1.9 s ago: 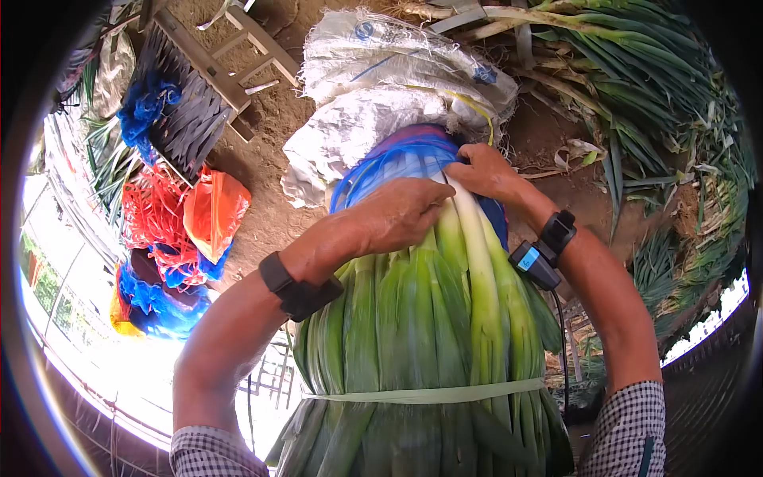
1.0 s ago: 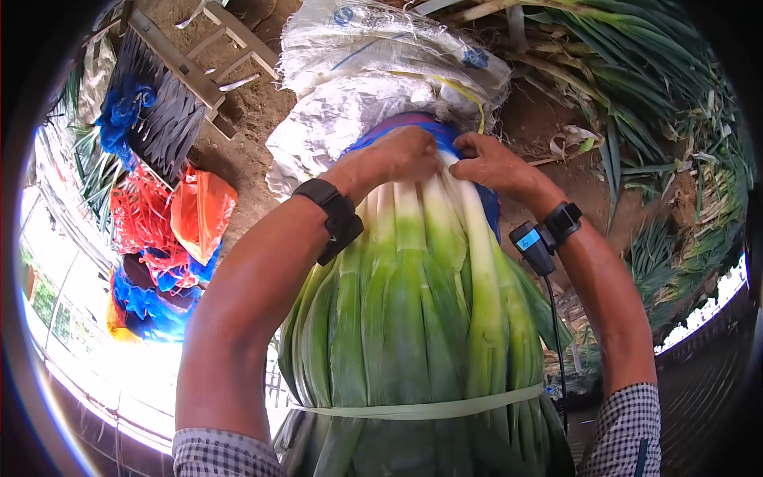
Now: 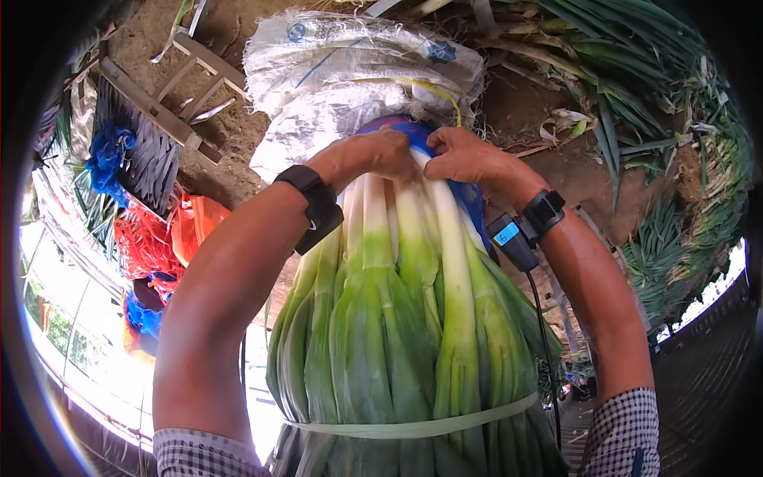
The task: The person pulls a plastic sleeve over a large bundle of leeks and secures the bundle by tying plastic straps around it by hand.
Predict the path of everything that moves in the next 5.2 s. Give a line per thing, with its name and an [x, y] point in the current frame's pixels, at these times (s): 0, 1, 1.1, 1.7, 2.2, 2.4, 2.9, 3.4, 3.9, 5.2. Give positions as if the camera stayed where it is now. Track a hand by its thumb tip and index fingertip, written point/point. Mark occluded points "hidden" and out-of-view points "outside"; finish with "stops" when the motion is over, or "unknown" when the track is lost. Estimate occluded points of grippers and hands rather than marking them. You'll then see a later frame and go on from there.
large bundle of leeks: [405, 328] [407, 323] [405, 324] [402, 323] [401, 333] [398, 329] [395, 335] [392, 341] [368, 364] [378, 329]
blue mesh sleeve with red drawstring: [408, 134] [402, 131] [406, 134] [398, 135] [362, 138] [375, 161] [377, 181] [361, 183] [328, 225] [343, 179]
pale green plastic strap: [411, 429] [414, 438] [413, 438] [414, 443] [414, 414] [409, 406] [403, 411] [400, 405] [378, 409] [392, 407]
left hand: [413, 176]/[393, 166] [384, 120]/[373, 123] [400, 137]/[378, 141] [349, 130]/[347, 131] [434, 215]/[463, 164] [391, 123]/[389, 90] [321, 241]/[324, 234] [365, 239]/[371, 218] [330, 319]/[342, 296] [335, 247]/[341, 230]
right hand: [431, 171]/[432, 149] [422, 162]/[426, 147] [423, 158]/[430, 143] [435, 138]/[434, 133] [447, 166]/[441, 153] [447, 159]/[442, 147] [485, 242]/[474, 221] [430, 223]/[423, 206] [478, 287]/[465, 263] [391, 176]/[409, 165]

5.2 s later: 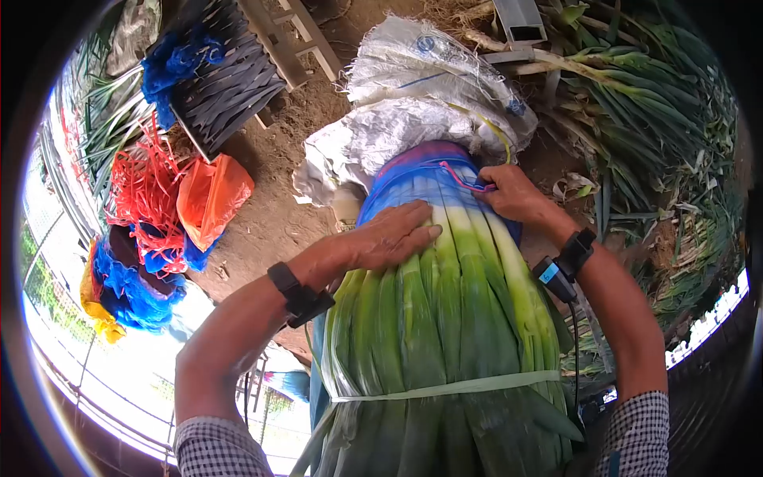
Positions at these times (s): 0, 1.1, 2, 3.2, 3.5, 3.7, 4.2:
large bundle of leeks: [439, 316] [439, 313] [436, 313] [470, 344] [524, 379] [532, 354] [513, 349]
blue mesh sleeve with red drawstring: [429, 181] [439, 172] [430, 176] [456, 239] [519, 233] hidden hidden
pale green plastic strap: [444, 389] [446, 398] [441, 395] [469, 357] hidden hidden hidden
left hand: [435, 234]/[426, 223] [432, 210]/[427, 211] [337, 270]/[344, 264] [340, 364]/[347, 362] [408, 324]/[403, 340] [343, 290]/[342, 306] [278, 288]/[279, 288]
right hand: [475, 191]/[487, 187] [488, 158]/[495, 157] [496, 167]/[504, 165] [576, 340]/[570, 326] [605, 308]/[600, 292] [620, 293]/[613, 276] [641, 285]/[630, 264]

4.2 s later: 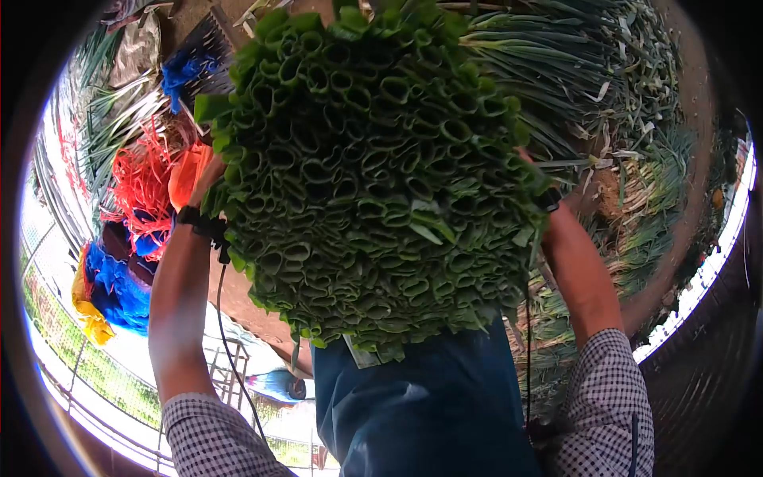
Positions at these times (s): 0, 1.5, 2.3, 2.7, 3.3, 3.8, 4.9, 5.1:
large bundle of leeks: [376, 185] [350, 194] [320, 207] [319, 212] [339, 203] [310, 232] [391, 215] [374, 224]
blue mesh sleeve with red drawstring: hidden [318, 127] [291, 161] [283, 172] [299, 155] [263, 177] [325, 166] [307, 164]
pale green plastic strap: hidden [373, 161] [298, 220] [308, 215] [309, 210] hidden [340, 218] [315, 211]
left hand: [241, 151]/[241, 157] [328, 173]/[319, 148] [273, 225]/[274, 212] [267, 242]/[262, 226] [277, 218]/[280, 221] [261, 277]/[264, 281] [298, 258]/[303, 256] [293, 300]/[301, 313]
right hand: [478, 136]/[471, 132] [434, 133]/[440, 133] [461, 187]/[469, 184] [490, 171]/[475, 152] [502, 165]/[484, 141] [446, 153]/[447, 148] [566, 177]/[561, 163] [542, 167]/[531, 160]

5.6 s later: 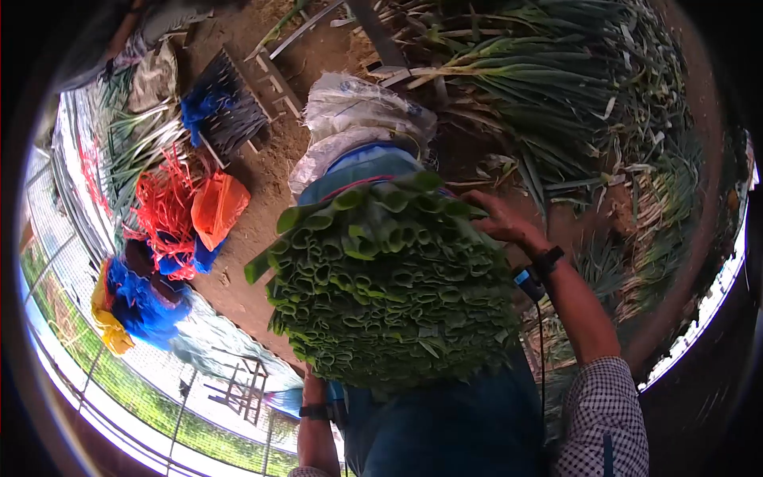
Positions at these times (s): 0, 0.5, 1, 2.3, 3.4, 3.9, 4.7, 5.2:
large bundle of leeks: [387, 274] [395, 255] [393, 250] [365, 266] [359, 237] [354, 253] [374, 252] [375, 248]
blue mesh sleeve with red drawstring: [364, 173] [418, 175] [416, 180] hidden [322, 242] [325, 258] [295, 265] [290, 228]
pale green plastic strap: [370, 229] [405, 214] [392, 230] hidden [338, 228] [331, 243] [302, 246] [317, 230]
left hand: [320, 350]/[326, 347] [346, 324]/[351, 322] [343, 339]/[347, 337] [286, 329]/[290, 315] [370, 306]/[369, 297] [370, 342]/[379, 343] [378, 345]/[378, 337] [275, 279]/[294, 269]
right hand: [469, 222]/[459, 201] [482, 228]/[474, 223] [476, 219]/[470, 215] [480, 281]/[463, 263] [524, 290]/[523, 263] [529, 296]/[528, 270] [521, 286]/[514, 271] [533, 293]/[533, 276]

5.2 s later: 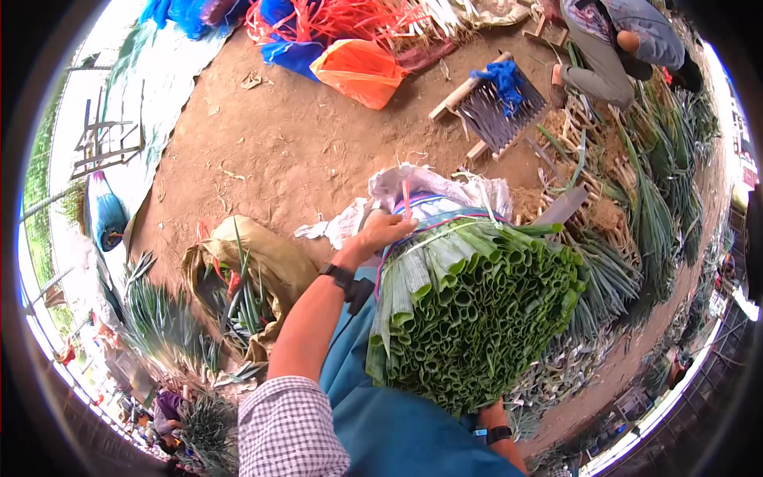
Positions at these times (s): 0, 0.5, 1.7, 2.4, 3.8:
large bundle of leeks: [471, 304] [477, 299] [513, 308] [509, 306] [513, 312]
blue mesh sleeve with red drawstring: [439, 212] [449, 208] [545, 249] [540, 246] [505, 228]
pale green plastic strap: [435, 235] [445, 233] hidden hidden [506, 222]
left hand: [414, 224]/[409, 230] [409, 202]/[426, 215] [447, 231]/[446, 254] [452, 202]/[455, 218] [413, 281]/[416, 315]
right hand: [476, 401]/[477, 393] [480, 395]/[483, 387] [538, 327]/[537, 318] [545, 298]/[542, 294] [595, 251]/[585, 244]

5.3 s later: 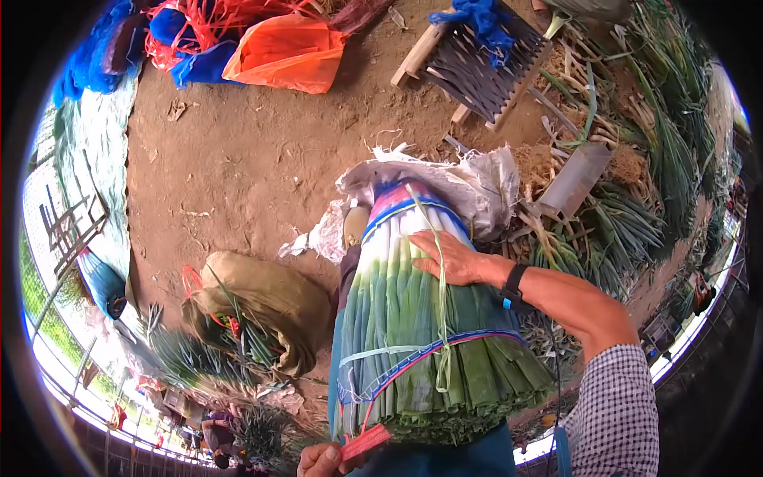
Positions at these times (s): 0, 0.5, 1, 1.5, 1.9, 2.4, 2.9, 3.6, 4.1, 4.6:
large bundle of leeks: [429, 328] [431, 350] [415, 425] [424, 458] [452, 465] [484, 450] [496, 417] [469, 397] [461, 386] [465, 386]
blue mesh sleeve with red drawstring: [417, 280] [410, 291] [377, 355] [378, 395] [400, 411] [465, 410] hidden hidden [488, 370] [491, 370]
pale green plastic strap: [441, 298] [447, 295] [407, 274] outside hidden hidden [484, 429] stops
short green leek leaf scrap: hidden hidden hidden hidden hidden [469, 427] [469, 427] [506, 472] outside hidden
left hand: [341, 452]/[339, 465] [313, 451]/[330, 470] [267, 429]/[297, 449] [281, 445]/[308, 466] [299, 424]/[323, 447] [326, 445]/[339, 453] [400, 449]/[393, 462] [431, 448]/[405, 463] [434, 441]/[418, 461] [431, 445]/[411, 465]
right hand: [418, 264]/[412, 235] [454, 227]/[450, 236] [458, 333]/[445, 342] outside unknown

